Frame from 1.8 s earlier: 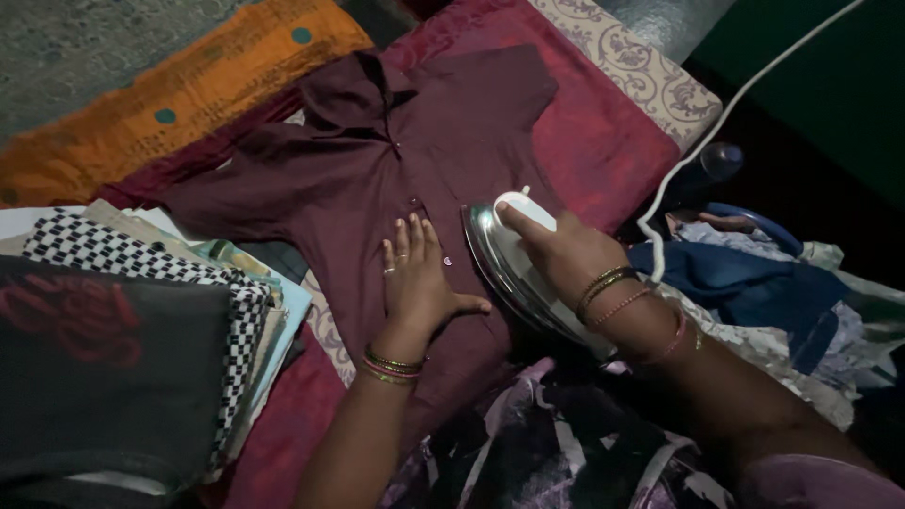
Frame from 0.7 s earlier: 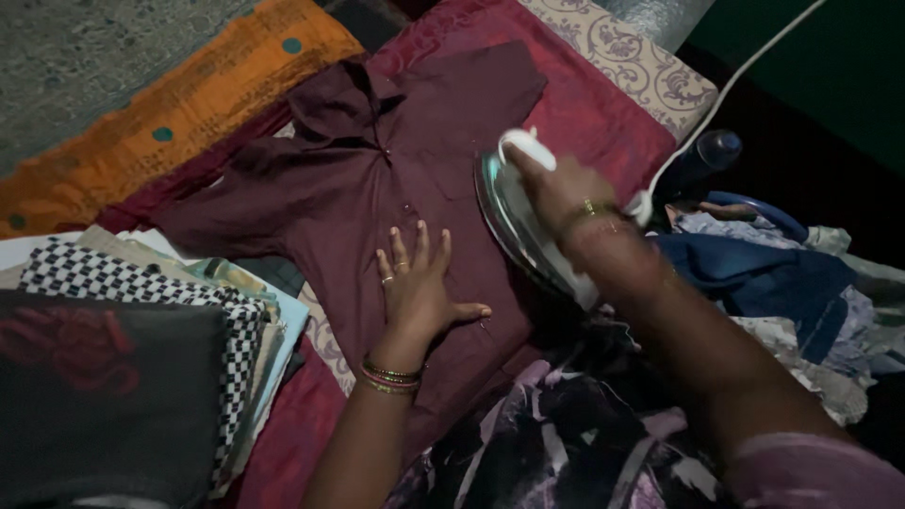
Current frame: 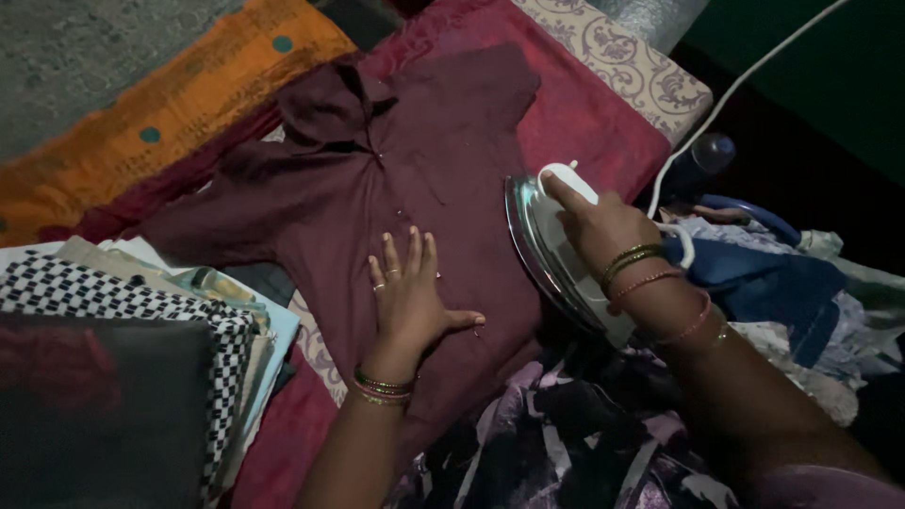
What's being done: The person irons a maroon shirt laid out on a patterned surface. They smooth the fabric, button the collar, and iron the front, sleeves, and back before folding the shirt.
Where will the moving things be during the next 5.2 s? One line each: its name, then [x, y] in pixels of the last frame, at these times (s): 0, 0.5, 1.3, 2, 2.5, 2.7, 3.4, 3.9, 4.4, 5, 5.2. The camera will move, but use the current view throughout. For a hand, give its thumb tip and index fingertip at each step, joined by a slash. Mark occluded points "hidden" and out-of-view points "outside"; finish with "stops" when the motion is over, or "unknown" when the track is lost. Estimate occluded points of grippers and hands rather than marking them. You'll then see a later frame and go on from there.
white corded iron: [568, 257] [507, 142] [480, 161] [540, 244] [500, 194] [556, 258] [508, 194] [482, 212] [523, 264] [465, 194] [510, 247]
left hand: [483, 323]/[423, 231] [484, 324]/[421, 231] [485, 305]/[406, 230] [485, 311]/[403, 232] [487, 309]/[406, 226] [486, 312]/[404, 228] [485, 311]/[426, 228] [485, 311]/[421, 230] [485, 314]/[418, 231] stops
right hand: [560, 211]/[544, 176] [498, 116]/[497, 47] [442, 160]/[470, 111] [508, 248]/[543, 204] [466, 193]/[507, 156] [522, 270]/[559, 227] [468, 182]/[510, 146] [442, 187]/[481, 148] [484, 243]/[503, 183] [422, 168]/[450, 116] [472, 232]/[493, 180]

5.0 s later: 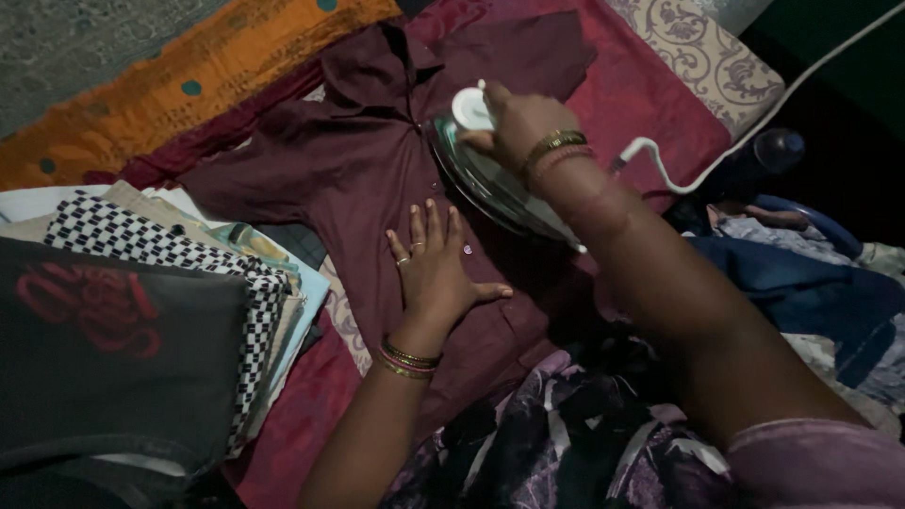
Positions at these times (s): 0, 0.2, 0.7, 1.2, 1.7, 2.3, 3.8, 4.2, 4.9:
white corded iron: [502, 173] [544, 232] [514, 196] [579, 258] [569, 124] [614, 234] [528, 128] [488, 92] [594, 235]
left hand: [512, 297]/[448, 206] [509, 295]/[445, 205] [507, 295]/[445, 204] [508, 308]/[458, 216] [518, 307]/[490, 224] [519, 312]/[476, 208] [519, 295]/[474, 212] [521, 295]/[474, 210] [523, 296]/[454, 206]
right hand: [460, 141]/[493, 87] [507, 213]/[533, 160] [475, 170]/[503, 119] [548, 232]/[581, 176] [535, 70]/[584, 37] [584, 201]/[623, 144] [492, 108]/[513, 51] [442, 52]/[474, 12] [568, 224]/[585, 164]

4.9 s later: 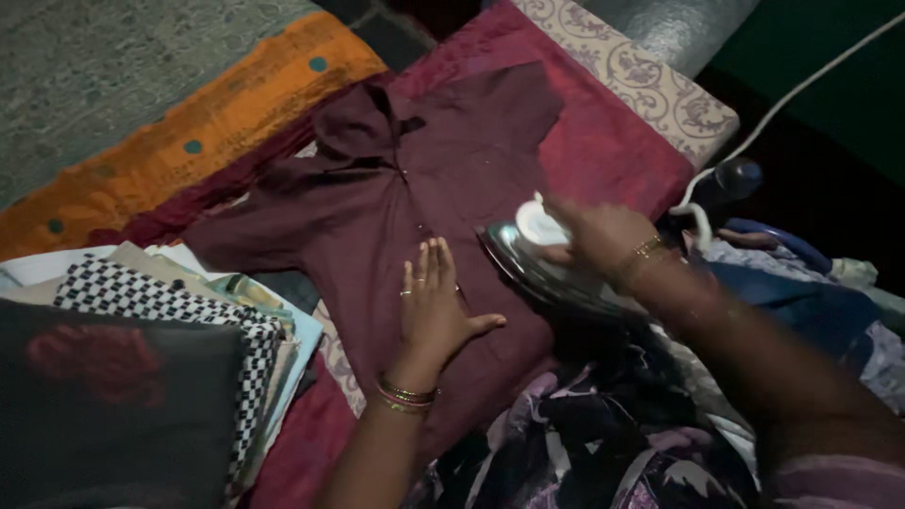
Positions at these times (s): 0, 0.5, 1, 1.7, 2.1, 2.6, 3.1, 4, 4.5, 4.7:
white corded iron: [563, 263] [647, 148] [600, 14] [526, 6] [529, 11] [641, 37] [649, 77] stops
maroon collared shirt: [420, 238] [420, 238] [420, 238] [420, 238] [420, 238] [420, 238] [420, 238] [432, 269] [500, 232] [532, 227]
left hand: [504, 324]/[437, 242] [490, 304]/[444, 246] [486, 312]/[445, 259] [484, 306]/[446, 253] [483, 304]/[446, 255] [480, 306]/[447, 255] [481, 306]/[449, 257] [409, 373]/[371, 339] [493, 361]/[476, 309] [589, 390]/[596, 321]
right hand: [538, 254]/[551, 201] [654, 142]/[696, 85] [615, 18]/[658, 3] outside [535, 7]/outside [653, 53]/[704, 39] [648, 93]/[706, 71] [550, 254]/[579, 227] [630, 169]/[648, 152] [639, 159]/[653, 147]

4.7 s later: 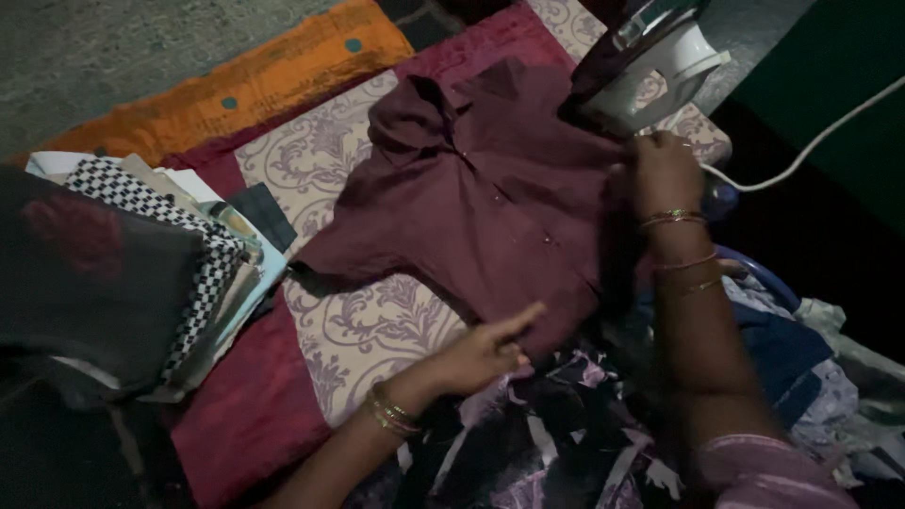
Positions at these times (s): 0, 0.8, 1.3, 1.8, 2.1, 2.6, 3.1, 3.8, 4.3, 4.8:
maroon collared shirt: [498, 205] [494, 190] [477, 183] [475, 191] [477, 188] [469, 195] [480, 208] [464, 191] [464, 202] [471, 192]
left hand: [522, 362]/[540, 299] [334, 271]/[308, 255] [320, 276]/[301, 286] [347, 273]/[316, 286] [353, 302]/[311, 294] [383, 271]/[380, 244] [393, 282]/[361, 239] [407, 292]/[367, 255] [362, 263]/[333, 235] [376, 269]/[324, 238]
right hand: [614, 161]/[628, 151] [396, 126]/[405, 115] [389, 129]/[386, 120] [389, 137]/[387, 124] [387, 142]/[384, 123] [440, 322]/[424, 260] [454, 314]/[446, 299] [327, 202]/[333, 188] [355, 248]/[336, 206] [361, 228]/[352, 174]

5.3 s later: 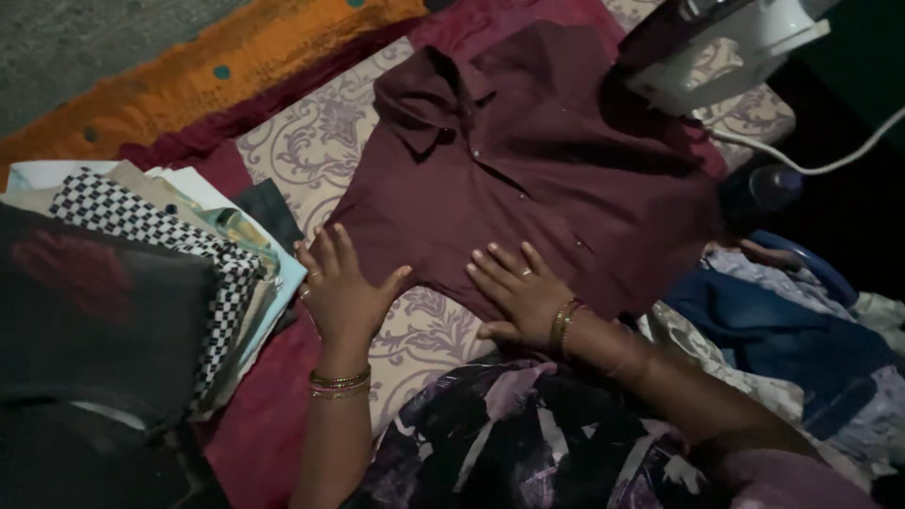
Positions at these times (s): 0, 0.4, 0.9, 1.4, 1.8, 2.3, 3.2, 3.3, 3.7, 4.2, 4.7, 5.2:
white corded iron: [721, 54] [724, 23] [597, 48] [415, 207] [385, 210] [426, 228] [466, 244] [471, 241] [407, 195] [494, 227] [421, 155] [486, 202]
left hand: [407, 272]/[335, 227] [381, 278]/[324, 251] [377, 285]/[319, 256] [383, 298]/[300, 260] [308, 298]/[306, 295] [322, 298]/[309, 298] [383, 293]/[371, 289] [386, 292]/[377, 273] [406, 295]/[395, 263] [407, 296]/[403, 272] stops
right hand: [481, 327]/[472, 261] [706, 66]/[767, 44] [643, 41]/outside [411, 224]/[386, 181] [394, 228]/[362, 190] [417, 244]/[401, 203] [444, 232]/[467, 188] [454, 232]/[474, 184] [376, 174]/[395, 134] [470, 202]/[490, 150] [394, 118]/[418, 80] [459, 167]/[492, 127]

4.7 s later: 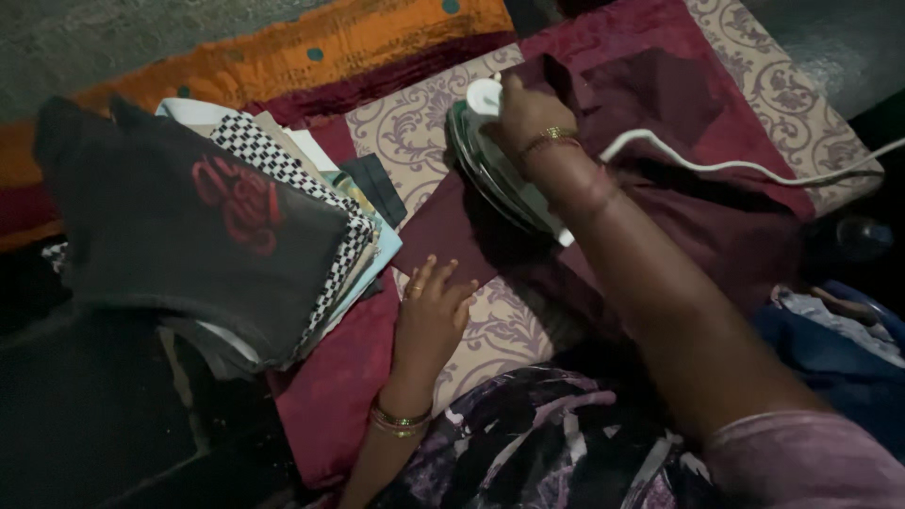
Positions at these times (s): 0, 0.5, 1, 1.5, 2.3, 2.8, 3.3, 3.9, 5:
white corded iron: [506, 167] [571, 222] [499, 151] [582, 276] [541, 238] [577, 268] [566, 242] [574, 229] [603, 265]
left hand: [471, 300]/[474, 282] [469, 304]/[471, 285] [474, 289]/[464, 279] [487, 261]/[445, 211] [469, 274]/[466, 227] [461, 270]/[465, 266] [457, 273]/[456, 273] [454, 275]/[455, 275] [456, 273]/[462, 279]
right hand: [485, 128]/[514, 94] [545, 184]/[583, 150] [477, 114]/[504, 80] [561, 248]/[575, 206] [525, 222]/[539, 178] [560, 258]/[573, 216] [553, 228]/[556, 158] [564, 208]/[577, 139] [591, 254]/[593, 183]

